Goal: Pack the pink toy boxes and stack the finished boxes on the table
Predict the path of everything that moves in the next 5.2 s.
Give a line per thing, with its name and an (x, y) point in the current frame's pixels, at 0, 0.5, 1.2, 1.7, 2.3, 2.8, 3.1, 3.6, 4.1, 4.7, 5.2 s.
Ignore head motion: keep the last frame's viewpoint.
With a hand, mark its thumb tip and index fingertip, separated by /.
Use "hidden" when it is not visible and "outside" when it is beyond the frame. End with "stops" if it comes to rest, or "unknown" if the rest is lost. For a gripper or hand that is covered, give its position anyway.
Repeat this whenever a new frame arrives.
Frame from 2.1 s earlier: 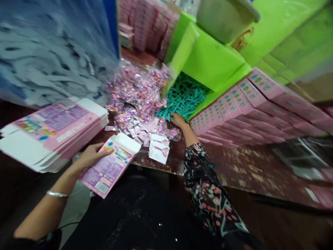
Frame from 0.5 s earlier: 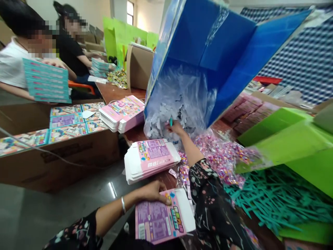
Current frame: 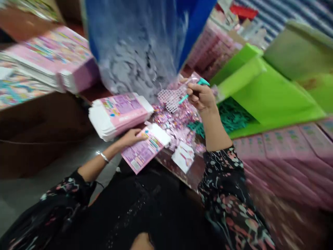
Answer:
pink toy box: (144, 148) (164, 149) (164, 153) (143, 139) (146, 146) (149, 147) (166, 156) (169, 160) (173, 170) (166, 167) (165, 170)
teal plastic tool: (194, 90) (193, 123) hidden hidden hidden hidden hidden hidden hidden hidden hidden
white plastic pegboard: (171, 99) (188, 133) hidden hidden hidden hidden hidden hidden hidden hidden hidden
small bag of colorful beads: hidden hidden hidden (203, 148) (199, 148) (212, 146) (207, 136) (185, 137) hidden hidden hidden
left hand: (151, 140)/(146, 138) (170, 140)/(160, 134) (169, 143)/(158, 136) (145, 129)/(136, 123) (148, 139)/(143, 127) (154, 139)/(146, 123) (172, 147)/(168, 128) (172, 150)/(170, 131) (174, 156)/(172, 138) (166, 146)/(161, 144) unknown
right hand: (183, 85)/(180, 81) (184, 124)/(182, 116) (179, 138)/(179, 137) (213, 139)/(209, 141) (201, 144)/(206, 140) (215, 141)/(221, 149) (210, 135)/(209, 134) (183, 129)/(186, 132) (175, 145)/(175, 148) (183, 155)/(176, 151) (176, 153)/(176, 152)

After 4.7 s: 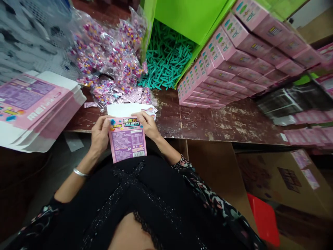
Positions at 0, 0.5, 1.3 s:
right hand: (133, 116)/(131, 118) (122, 119)/(130, 118) (125, 126)/(117, 119)

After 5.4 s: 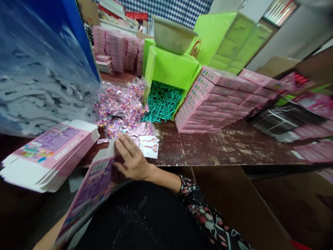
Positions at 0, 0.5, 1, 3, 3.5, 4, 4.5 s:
pink toy box: (91, 191) (110, 176) (110, 176) (120, 176) (105, 159) (107, 189) (98, 191)
right hand: (110, 165)/(109, 144) (110, 187)/(112, 169) (116, 198)/(121, 185) (116, 159)/(112, 159) (129, 167)/(125, 150) (123, 158)/(127, 164) (152, 160)/(151, 152)

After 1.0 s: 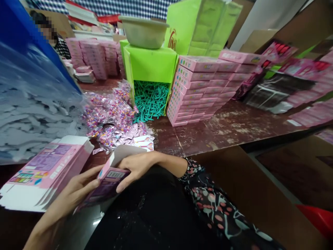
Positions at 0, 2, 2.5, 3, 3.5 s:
pink toy box: (107, 181) (120, 178) (102, 166) (110, 193) (102, 197)
right hand: (115, 200)/(120, 186) (112, 163)/(109, 164) (127, 169)/(122, 152) (118, 160)/(125, 165) (151, 157)/(148, 150)

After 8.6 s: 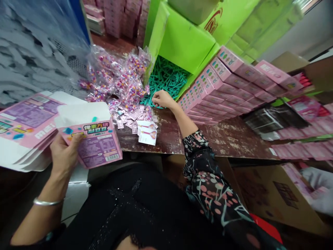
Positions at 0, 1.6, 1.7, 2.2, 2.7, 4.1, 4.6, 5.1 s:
pink toy box: (93, 139) (118, 143) (118, 143) (117, 144) (124, 152) (129, 152) stops
left hand: (87, 132)/(80, 134) (116, 133)/(109, 131) (116, 133)/(109, 131) (113, 135)/(104, 133) (120, 138)/(112, 134) (123, 140)/(111, 129) (127, 144)/(111, 125) (124, 143)/(109, 129)

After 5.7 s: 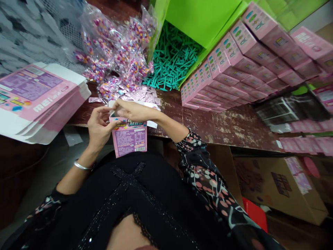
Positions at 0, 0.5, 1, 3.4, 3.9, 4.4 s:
pink toy box: (130, 135) (131, 135) (130, 136) (327, 14) outside outside
pink toy box: (30, 90) (30, 90) (30, 90) hidden hidden (2, 93)
left hand: (125, 120)/(110, 110) (122, 116)/(116, 118) (116, 114)/(108, 115) unknown
right hand: (115, 111)/(114, 109) (142, 116)/(141, 119) (134, 116)/(140, 117) outside unknown

